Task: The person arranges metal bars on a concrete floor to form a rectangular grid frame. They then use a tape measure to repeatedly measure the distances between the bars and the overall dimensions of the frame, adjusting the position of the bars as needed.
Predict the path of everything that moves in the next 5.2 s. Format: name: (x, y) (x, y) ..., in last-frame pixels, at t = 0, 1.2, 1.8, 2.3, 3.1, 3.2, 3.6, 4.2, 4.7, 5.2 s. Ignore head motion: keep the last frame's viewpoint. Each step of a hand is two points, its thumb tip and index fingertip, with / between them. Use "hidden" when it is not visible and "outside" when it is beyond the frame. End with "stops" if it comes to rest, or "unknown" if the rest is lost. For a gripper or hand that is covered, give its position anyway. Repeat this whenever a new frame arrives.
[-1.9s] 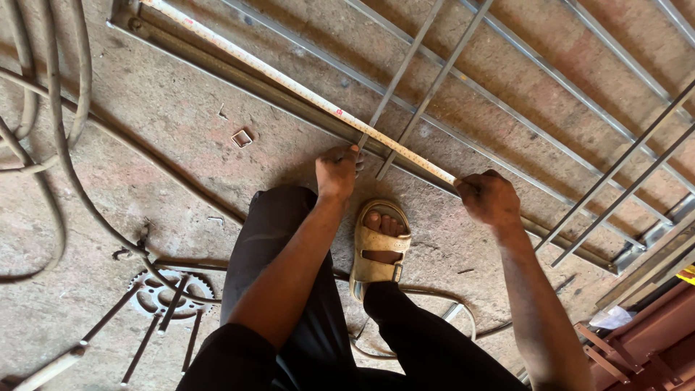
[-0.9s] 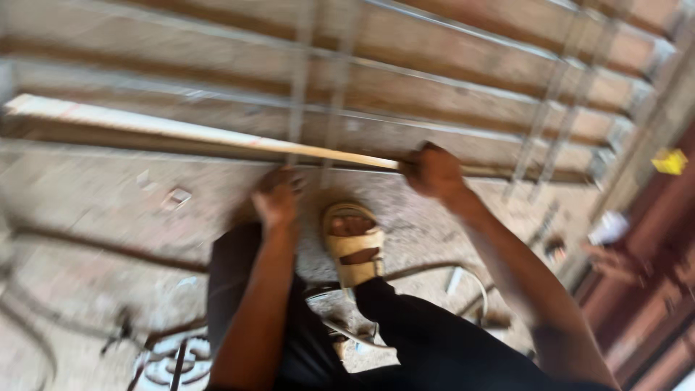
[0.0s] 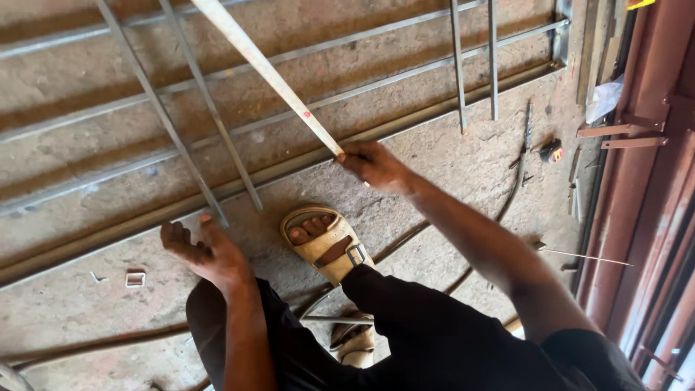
tape measure with white blade: (277, 84) (218, 110) (205, 189) (181, 170) (176, 173) stops
thin square metal bar: (161, 111) (169, 122) (120, 143) (120, 143) (160, 149) (161, 149) (166, 146) (163, 149) stops
left hand: (205, 217)/(171, 219) (198, 200)/(206, 198) (165, 187)/(190, 191) (123, 237)/(134, 237) (203, 208)/(214, 204) (203, 207)/(213, 203) (206, 205)/(214, 201) (202, 205)/(214, 203) (199, 207)/(211, 212) (200, 205)/(210, 207)
right hand: (339, 158)/(337, 163) (340, 161)/(346, 161) (320, 169)/(331, 164) (351, 141)/(360, 137) (332, 140)/(338, 137) stops

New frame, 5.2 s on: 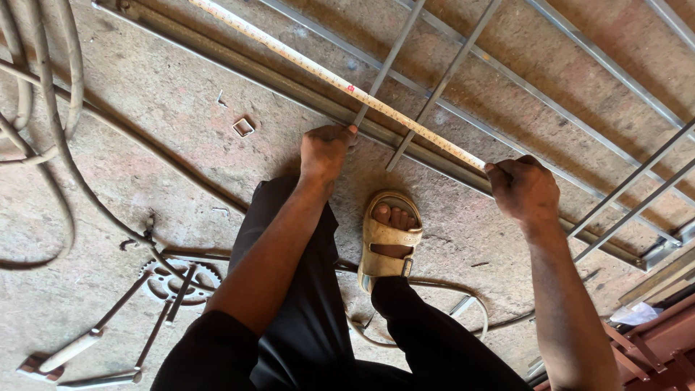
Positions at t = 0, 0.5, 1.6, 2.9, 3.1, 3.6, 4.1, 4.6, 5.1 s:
tape measure with white blade: (343, 85) (344, 85) (500, 84) (472, 142) (473, 138) (473, 138) (473, 138) (452, 151) (342, 130)
thin square metal bar: (386, 67) (387, 68) (387, 81) stops
left hand: (354, 129)/(355, 137) (352, 124)/(356, 133) (434, 193)/(421, 153) (439, 181)/(438, 180) (438, 181)/(439, 181) (439, 182)/(440, 182) (440, 180)/(440, 180) (444, 180)/(446, 181) (326, 113)/(313, 106)
right hand: (488, 168)/(491, 171) (489, 169)/(492, 171) (432, 159)/(415, 163) (463, 155)/(458, 166) (465, 152)/(460, 162) (466, 151)/(460, 163) (466, 150)/(460, 166) (461, 175)/(451, 175) (438, 138)/(433, 138)

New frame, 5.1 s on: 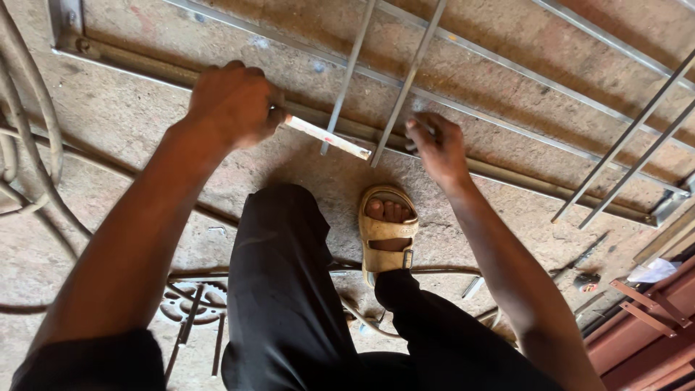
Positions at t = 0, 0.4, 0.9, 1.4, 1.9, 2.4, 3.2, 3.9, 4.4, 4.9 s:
tape measure with white blade: (309, 129) (320, 117) (324, 118) (322, 117) (323, 118) (322, 118) (322, 119) (322, 120) (335, 117) (444, 169)
thin square metal bar: (408, 83) (405, 81) (403, 83) (401, 83) (400, 85) (401, 84) (402, 85) (403, 86) (444, 26) (444, 26)
left hand: (289, 115)/(276, 110) (295, 112)/(282, 107) (302, 115)/(281, 109) (297, 115)/(279, 111) (299, 114)/(282, 109) (298, 112)/(286, 107) (300, 115)/(278, 112) (301, 115)/(283, 109) (309, 109)/(299, 109) (384, 169)/(368, 156)
right hand: (411, 121)/(408, 123) (389, 106)/(388, 101) (392, 104)/(388, 99) (391, 105)/(388, 98) (389, 103)/(388, 100) (387, 107)/(385, 101) (389, 107)/(385, 98) (388, 108)/(385, 100) (431, 113)/(425, 109) (489, 180)/(475, 188)

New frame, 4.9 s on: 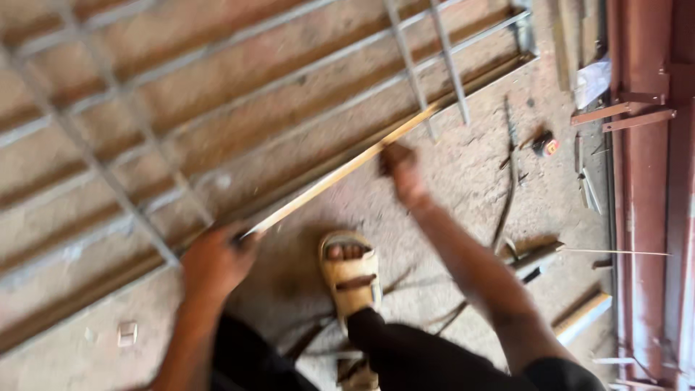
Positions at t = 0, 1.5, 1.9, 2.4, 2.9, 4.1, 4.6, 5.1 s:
tape measure with white blade: (326, 181) (348, 148) (348, 149) (347, 147) (350, 146) (351, 145) (348, 143) (342, 142)
thin square metal bar: (412, 67) (438, 88) (436, 95) (435, 102) (441, 105) (464, 120) stops
thin square metal bar: (450, 62) (450, 62) (450, 62) (450, 62) (450, 62) (435, 94) (432, 96) (422, 100)
left hand: (257, 235)/(243, 232) (246, 222)/(237, 221) (246, 221)/(237, 221) (247, 219)/(237, 218) (248, 217)/(238, 216) (242, 224)/(231, 221) (243, 220)/(234, 217) (239, 216)/(231, 214)
right hand: (386, 150)/(384, 163) (429, 115)/(428, 127) (412, 131)/(416, 133) (408, 137)/(416, 141) (396, 153)/(421, 141) (437, 121)/(432, 123) (437, 120)/(430, 131) (421, 126)/(431, 125)

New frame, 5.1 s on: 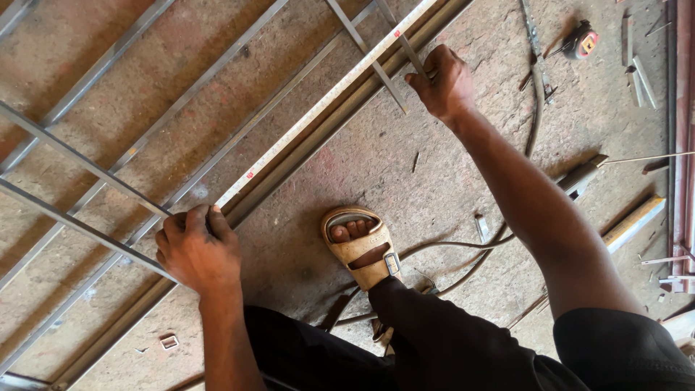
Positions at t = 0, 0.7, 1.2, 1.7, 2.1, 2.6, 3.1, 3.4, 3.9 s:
thin square metal bar: (402, 38) (385, 44) (373, 47) (373, 50) (366, 56) (375, 56) (379, 55) (380, 56) (389, 74)
right hand: (414, 69)/(428, 65) (404, 79)/(407, 86) (400, 83)/(405, 97) (395, 86)/(392, 103) (393, 94)/(389, 109) (398, 90)/(392, 103) (401, 87)/(396, 101) (402, 87)/(397, 102) (423, 73)/(420, 74)

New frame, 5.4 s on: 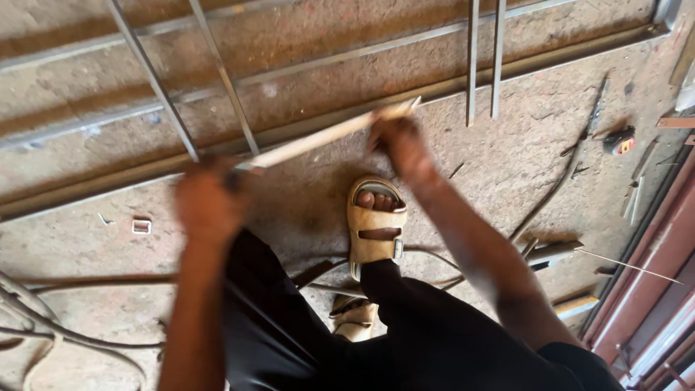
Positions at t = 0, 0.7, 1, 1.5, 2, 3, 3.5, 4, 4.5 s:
tape measure with white blade: (315, 140) (296, 112) (301, 110) (297, 109) (301, 111) (396, 68) (394, 63) (385, 63) (383, 63)
thin square metal bar: (498, 59) (498, 59) (498, 59) (498, 59) (498, 59) (498, 59) (498, 59) outside outside
left hand: (253, 176)/(238, 167) (151, 149)/(141, 147) (153, 151)/(144, 149) (147, 155)/(141, 150) (151, 146)/(145, 145) (232, 142)/(219, 136) (233, 133)/(221, 133) (233, 129)/(221, 126) (232, 129)/(221, 125)
right hand: (369, 129)/(370, 142) (452, 68)/(450, 85) (456, 68)/(456, 86) (455, 65)/(451, 82) (453, 70)/(449, 88) (502, 14)/(498, 31) (522, 8)/(510, 22) (463, 79)/(471, 74) (470, 72)/(462, 78)

